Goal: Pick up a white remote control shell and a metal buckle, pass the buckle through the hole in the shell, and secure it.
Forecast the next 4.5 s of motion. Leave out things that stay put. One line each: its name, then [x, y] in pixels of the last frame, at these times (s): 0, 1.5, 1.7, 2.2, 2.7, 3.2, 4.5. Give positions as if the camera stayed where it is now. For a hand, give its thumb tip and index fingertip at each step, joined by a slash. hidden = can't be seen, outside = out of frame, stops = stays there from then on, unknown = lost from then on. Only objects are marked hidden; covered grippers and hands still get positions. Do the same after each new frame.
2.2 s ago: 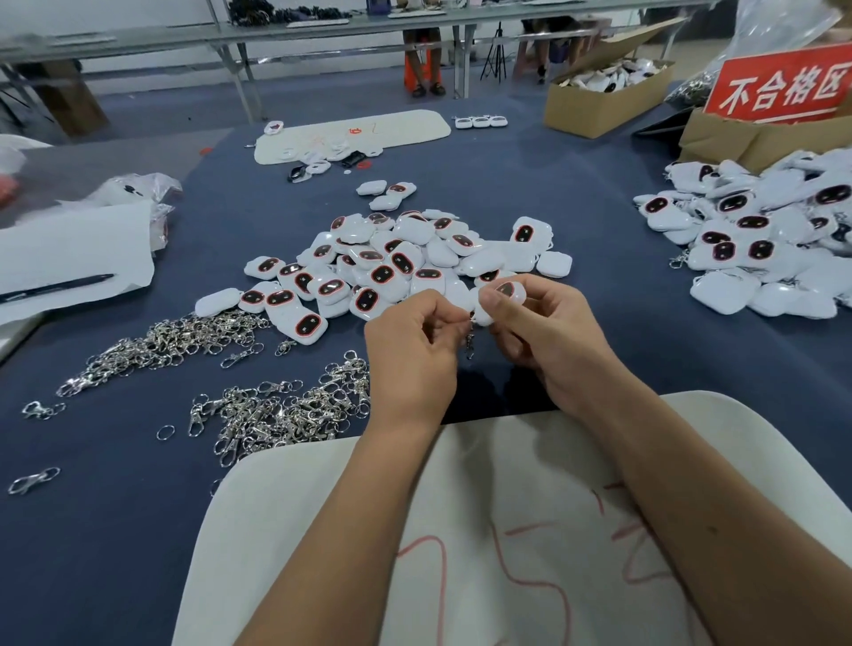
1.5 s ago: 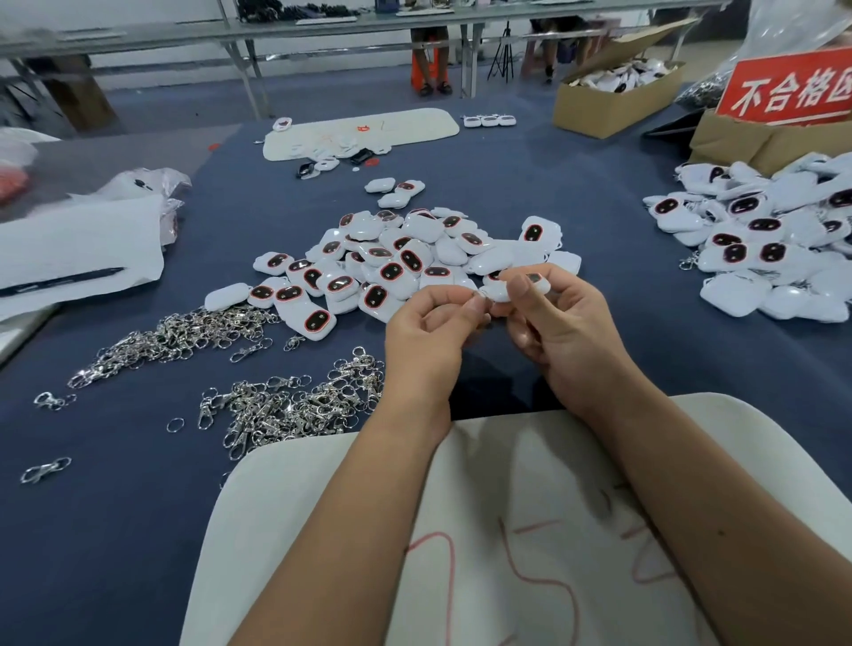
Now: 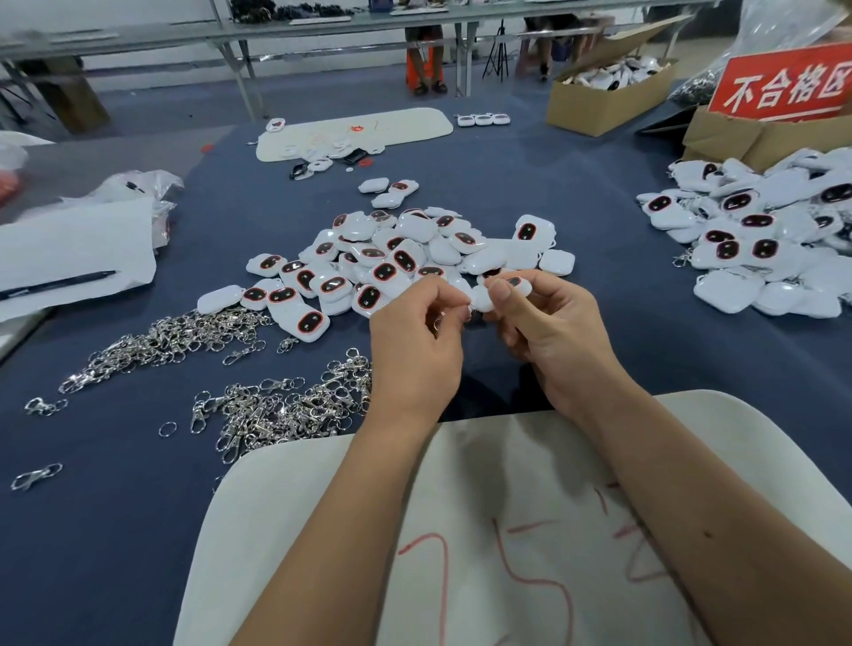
white remote shell with red-black buttons: [501, 293] [503, 285] [507, 291] [514, 287] [692, 238] [667, 246] [667, 246]
metal buckle with ring: [470, 314] [476, 316] [471, 296] [474, 299] [646, 247] hidden hidden
white remote shell with red-black buttons: [371, 301] [371, 301] [371, 301] [371, 301] [371, 301] [371, 301] [466, 310]
left hand: [458, 310]/[466, 314] [464, 311]/[469, 314] [463, 303]/[460, 295] [468, 309]/[457, 302] [612, 267]/[610, 264] [482, 312]/[481, 296] [411, 333]/[445, 314]
right hand: [491, 279]/[488, 291] [507, 268]/[493, 283] [501, 296]/[495, 279] [511, 286]/[517, 272] [664, 243]/[725, 244] [512, 315]/[493, 309] [475, 310]/[485, 291]

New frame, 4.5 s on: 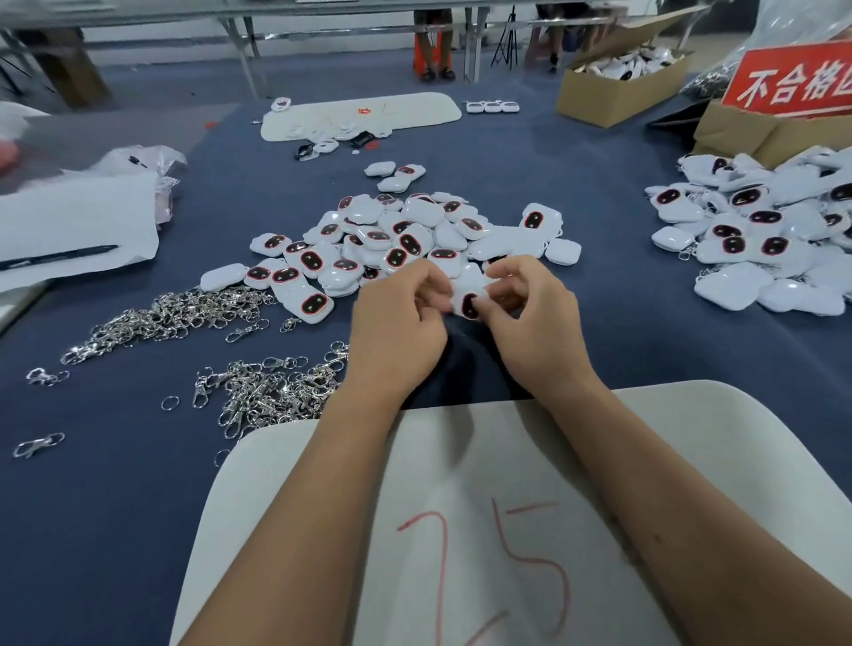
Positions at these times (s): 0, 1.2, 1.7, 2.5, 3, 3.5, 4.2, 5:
white remote shell with red-black buttons: [470, 296] [517, 311] [517, 308] [516, 309] [513, 312] [524, 323] [517, 323] [515, 322]
metal buckle with ring: hidden [464, 295] [478, 290] [485, 282] [480, 292] [512, 297] [480, 296] [487, 298]
left hand: [415, 316]/[450, 298] [463, 269]/[453, 282] [481, 274]/[476, 287] [479, 285]/[473, 283] [470, 276]/[473, 283] [491, 290]/[506, 281] [467, 294]/[469, 299] [473, 289]/[482, 294]
right hand: [480, 295]/[490, 277] [472, 290]/[470, 289] [485, 282]/[478, 287] [495, 275]/[491, 286] [487, 281]/[478, 289] [506, 278]/[504, 308] [484, 288]/[483, 298] [491, 283]/[488, 294]

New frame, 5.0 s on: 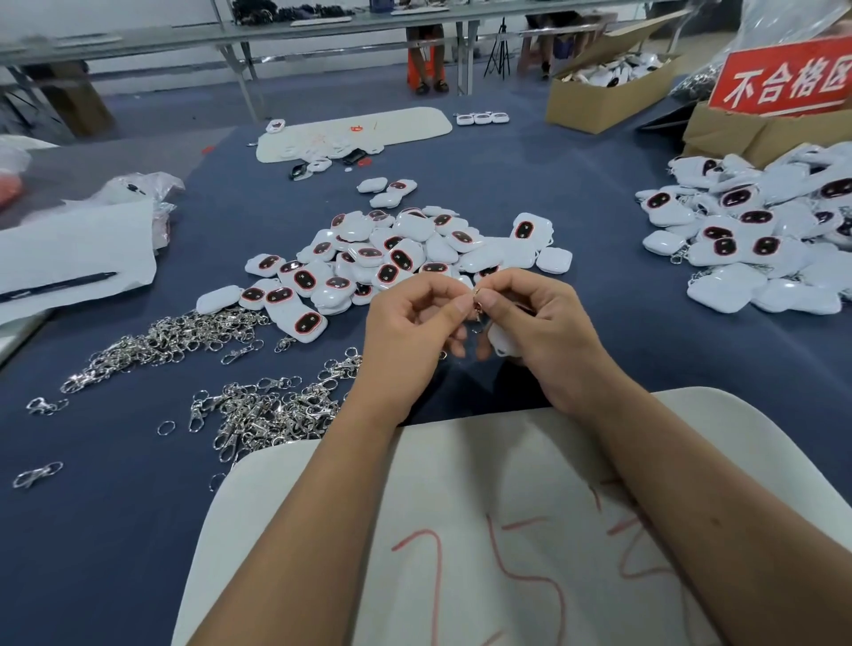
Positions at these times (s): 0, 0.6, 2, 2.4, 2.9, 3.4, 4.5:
white remote shell with red-black buttons: [507, 333] [510, 332] [520, 318] [514, 319] [530, 276] [511, 283] [506, 286]
left hand: [462, 303]/[470, 308] [461, 302]/[473, 303] [456, 302]/[466, 314] [453, 296]/[466, 307] [460, 306]/[472, 324] [465, 308]/[476, 323] [455, 319]/[466, 331]
right hand: [480, 296]/[477, 307] [481, 292]/[476, 301] [488, 299]/[485, 310] [488, 295]/[484, 304] [515, 270]/[524, 259] [505, 274]/[498, 252] [489, 284]/[493, 263]

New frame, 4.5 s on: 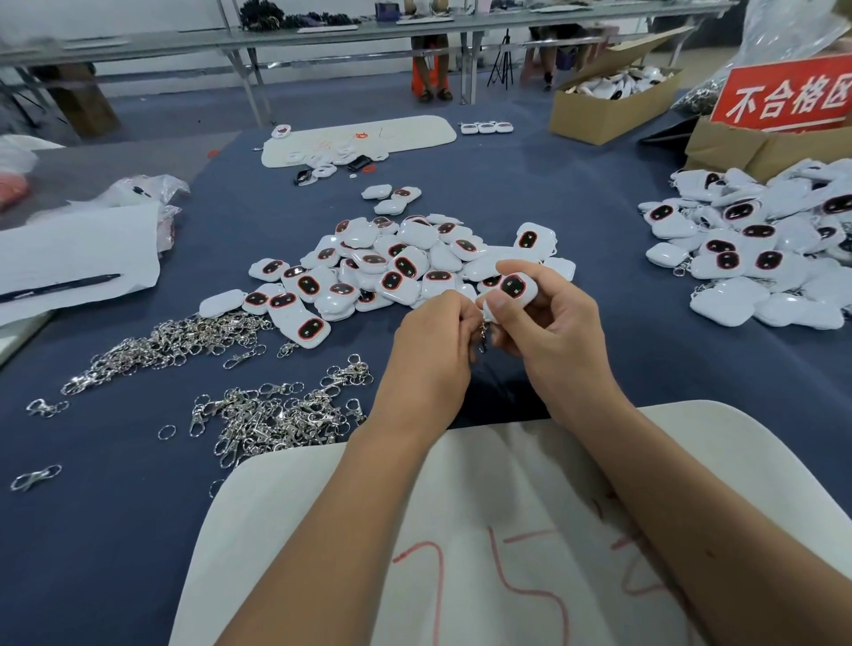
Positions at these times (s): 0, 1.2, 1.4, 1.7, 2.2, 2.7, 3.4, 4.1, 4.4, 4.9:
white remote shell with red-black buttons: [510, 296] [536, 306] [520, 318] [524, 319] [516, 323] [516, 300] [509, 308] [509, 311] [525, 335] [525, 337]
metal buckle with ring: [482, 336] [472, 325] [473, 323] [478, 317] [473, 321] [484, 338] [478, 340] [475, 344] [467, 329] [471, 323]
left hand: [459, 327]/[470, 339] [457, 309]/[467, 315] [456, 313]/[465, 317] [461, 304]/[472, 308] [453, 305]/[461, 315] [463, 322]/[473, 333] [449, 343]/[472, 328] [464, 330]/[472, 333] [455, 312]/[467, 318] [455, 307]/[467, 309]
right hand: [494, 293]/[497, 272] [518, 309]/[509, 292] [480, 313]/[473, 313] [484, 307]/[482, 310] [495, 311]/[481, 306] [501, 296]/[501, 268] [499, 308]/[497, 285] [497, 310]/[494, 293] [522, 307]/[512, 315] [477, 313]/[479, 320]

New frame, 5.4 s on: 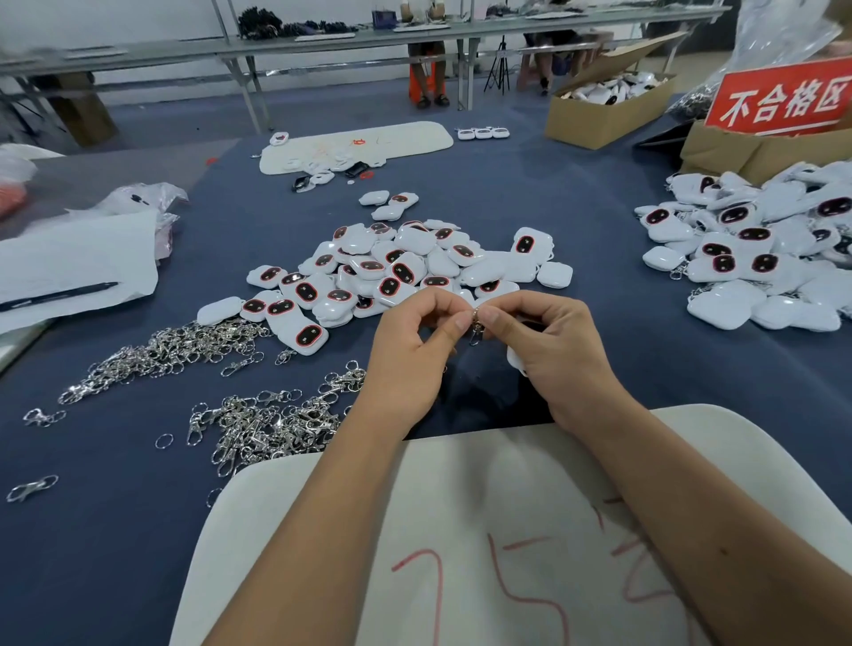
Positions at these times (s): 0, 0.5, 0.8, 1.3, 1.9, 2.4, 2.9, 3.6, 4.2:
white remote shell with red-black buttons: [522, 349] [524, 348] [524, 348] [525, 346] [527, 333] [528, 296] [514, 313] stops
metal buckle with ring: [475, 330] [476, 328] [476, 329] [474, 330] [465, 329] [489, 339] [491, 346] [489, 348] [483, 335]
left hand: [460, 316]/[470, 321] [462, 314]/[472, 318] [462, 315]/[471, 320] [458, 315]/[471, 320] [448, 315]/[459, 323] [464, 321]/[475, 332] [468, 328]/[481, 338] [465, 340]/[479, 348] [468, 329]/[482, 322]
right hand: [480, 311]/[477, 318] [481, 306]/[479, 314] [481, 309]/[481, 318] [483, 309]/[481, 319] [476, 319]/[474, 324] [510, 301]/[525, 269] [521, 307]/[501, 302] [517, 307]/[499, 303] [513, 299]/[498, 299]

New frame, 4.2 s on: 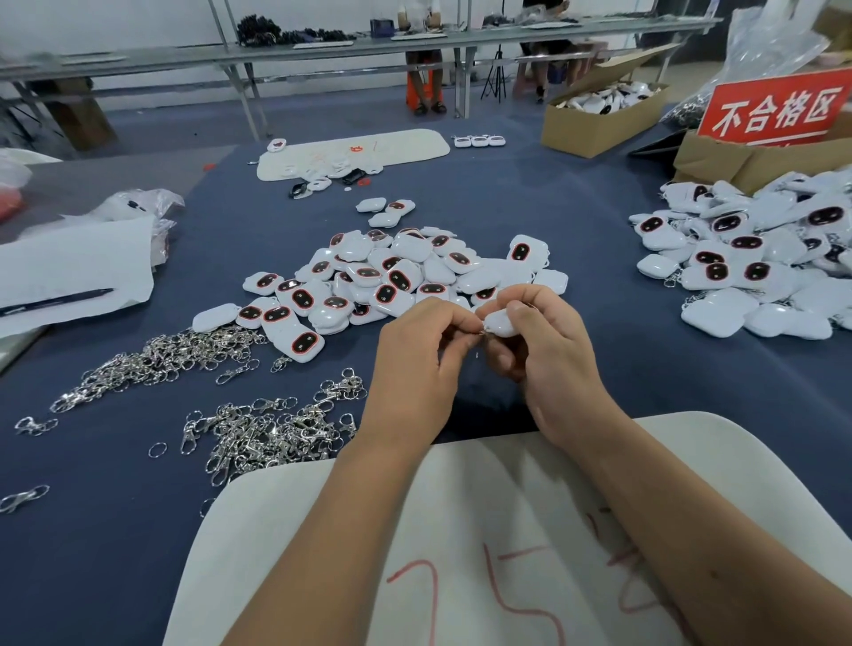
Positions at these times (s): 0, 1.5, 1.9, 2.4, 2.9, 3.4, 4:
metal buckle with ring: [479, 342] [456, 343] [464, 351] [470, 340] [471, 346] [471, 353] hidden
left hand: [464, 336]/[478, 330] [452, 331]/[456, 323] [463, 338]/[462, 336] [454, 348]/[464, 338] [471, 322]/[462, 338] [478, 323]/[469, 336] [467, 337]/[464, 343]
right hand: [509, 307]/[493, 307] [476, 318]/[476, 316] [484, 308]/[481, 319] [492, 303]/[490, 336] [484, 305]/[485, 327] [500, 295]/[501, 342] [486, 305]/[489, 325]

